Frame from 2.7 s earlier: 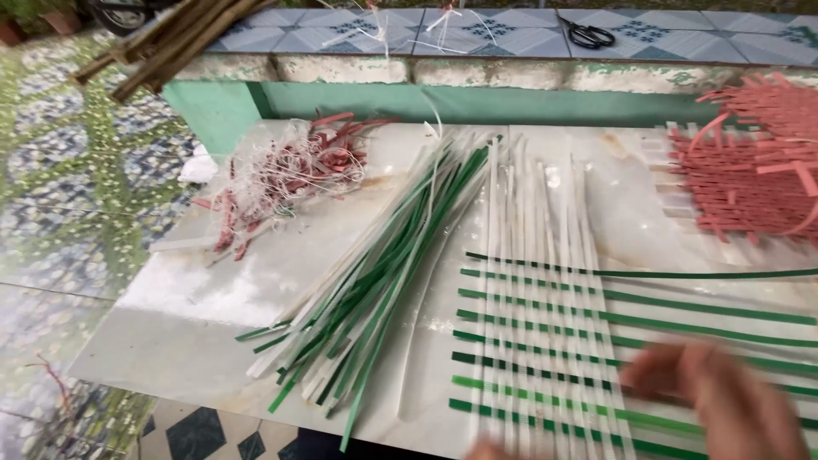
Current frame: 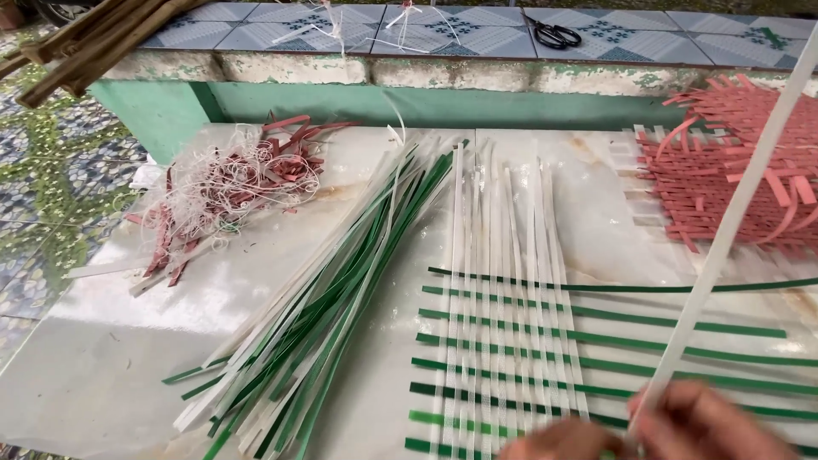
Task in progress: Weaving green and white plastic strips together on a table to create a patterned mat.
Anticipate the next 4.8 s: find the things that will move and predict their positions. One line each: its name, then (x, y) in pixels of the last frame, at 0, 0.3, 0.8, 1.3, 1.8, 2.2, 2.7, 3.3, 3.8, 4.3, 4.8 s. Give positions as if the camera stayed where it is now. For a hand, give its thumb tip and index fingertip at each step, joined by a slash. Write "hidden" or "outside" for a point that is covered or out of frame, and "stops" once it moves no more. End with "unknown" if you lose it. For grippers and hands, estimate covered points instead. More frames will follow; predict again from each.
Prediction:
translucent white plastic strip: (726, 238) (693, 168) (630, 157) (587, 150) (560, 167) (570, 179) (587, 219) (589, 219) (595, 222) (601, 224) (607, 224)
left hand: (642, 440)/(612, 441) (582, 330)/(558, 291) (574, 317)/(561, 293) (568, 314)/(558, 296) stops
right hand: (641, 379)/(631, 377) (623, 264)/(620, 264) (596, 257)/(595, 275) (581, 265)/(585, 277) (590, 279)/(586, 256) (585, 257)/(594, 279) (596, 264)/(614, 281) (596, 269)/(623, 280) (604, 269)/(630, 281) (608, 269)/(633, 281) (619, 280)/(635, 296)

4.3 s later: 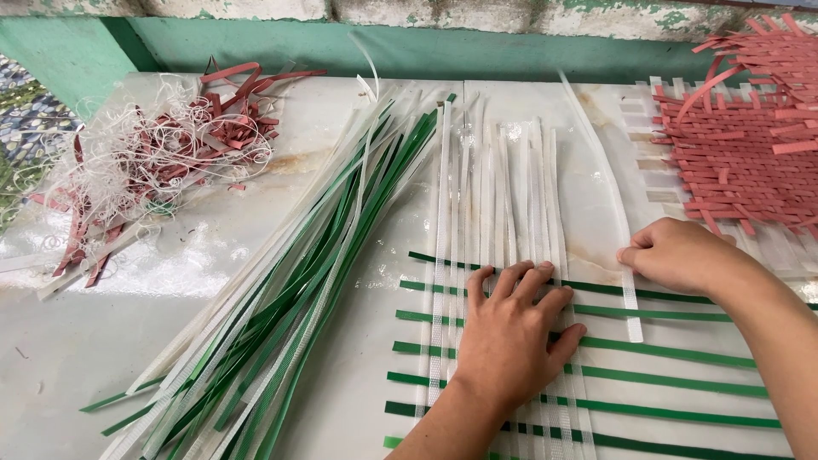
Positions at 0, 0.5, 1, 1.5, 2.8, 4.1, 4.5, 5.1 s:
translucent white plastic strip: (619, 204) (626, 205) (643, 172) (593, 202) (563, 220) (586, 227) stops
right hand: (619, 255)/(649, 271) (631, 267)/(649, 287) (617, 259)/(625, 293) (624, 326)/(620, 323) (714, 353)/(669, 343) (688, 351)/(636, 357) (684, 368)/(653, 372) (639, 391)/(657, 402)

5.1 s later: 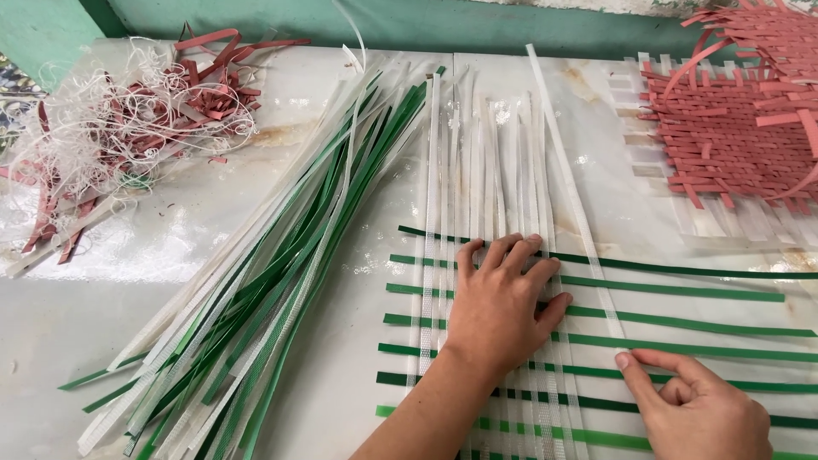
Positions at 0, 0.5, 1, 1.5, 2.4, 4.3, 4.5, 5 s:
translucent white plastic strip: (576, 202) (566, 200) (582, 214) (583, 222) (600, 226) (584, 233) (588, 238) (587, 242)
right hand: (622, 357)/(638, 367) (631, 355)/(645, 371) (618, 394)/(635, 399) (627, 386)/(662, 414) (602, 377)/(638, 407) outside/(649, 446) (634, 432)/(650, 434) (645, 428)/(663, 439)

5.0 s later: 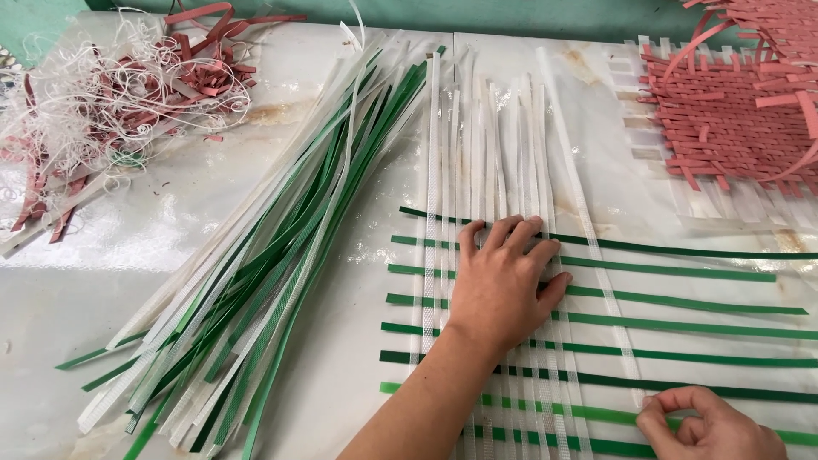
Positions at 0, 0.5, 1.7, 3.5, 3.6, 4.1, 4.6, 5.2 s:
translucent white plastic strip: (588, 224) (585, 226) (577, 222) (575, 222) (576, 224) (577, 228) (578, 233) (586, 243)
right hand: (640, 404)/(657, 414) (642, 413)/(655, 393) (660, 404)/(677, 415) (650, 404)/(662, 397) (655, 396)/(663, 404) (663, 397)/(670, 420) (658, 401)/(660, 421) (654, 414)/(664, 438)

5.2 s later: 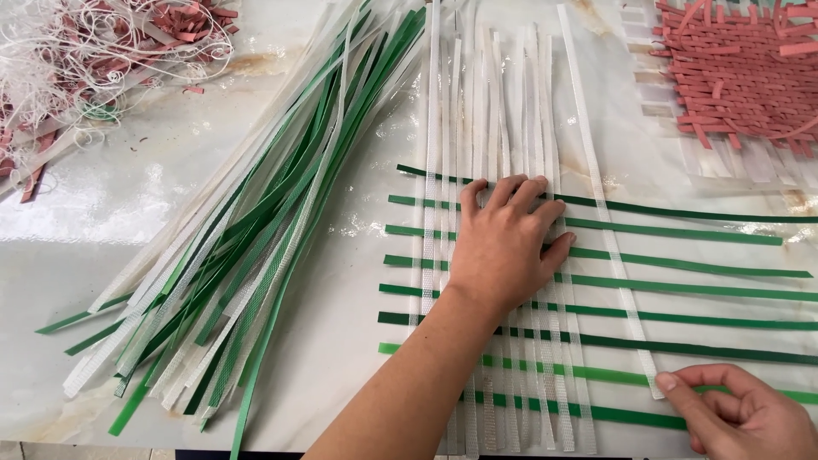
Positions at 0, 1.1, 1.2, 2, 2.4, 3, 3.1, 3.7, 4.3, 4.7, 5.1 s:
translucent white plastic strip: (601, 199) (604, 205) (605, 206) (614, 240) (612, 245) (615, 228) stops
left hand: (569, 238)/(556, 215) (568, 238)/(556, 215) (569, 239)/(556, 214) (568, 238)/(556, 216) (572, 239)/(560, 213) (523, 296)/(560, 245) (468, 369)/(523, 319) (436, 381)/(479, 335) (457, 359)/(482, 336) (432, 369)/(465, 294) (442, 369)/(461, 290)
right hand: (658, 375)/(667, 397) (655, 363)/(682, 384) (644, 374)/(675, 385) (644, 385)/(671, 373) (620, 385)/(677, 379) (686, 399)/(696, 370) (653, 417)/(652, 372) (578, 414)/(588, 336) (597, 376)/(596, 312) (621, 382)/(615, 285) (601, 378)/(600, 279)

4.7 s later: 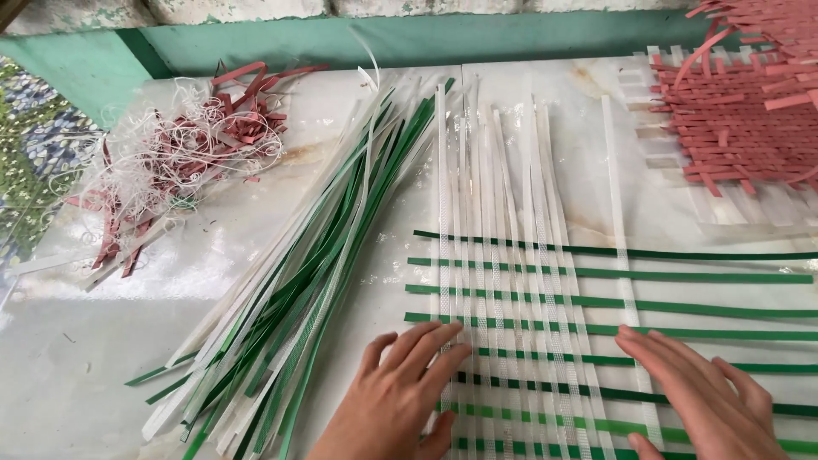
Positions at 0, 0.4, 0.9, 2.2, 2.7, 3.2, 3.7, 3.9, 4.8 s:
translucent white plastic strip: (624, 276) (624, 276) (624, 276) (624, 276) (624, 276) (623, 278) (583, 280) stops
left hand: (445, 417)/(471, 345) (454, 416)/(469, 341) (458, 412)/(467, 343) (462, 372)/(472, 355) (475, 362)/(471, 347) (578, 418)/(547, 316) stops
right hand: (642, 436)/(619, 334) (628, 432)/(611, 328) (625, 423)/(609, 330) (623, 392)/(617, 334) (647, 382)/(644, 319) (639, 362)/(643, 288) (601, 366)/(608, 283) (605, 369)/(593, 298) outside/(609, 348)

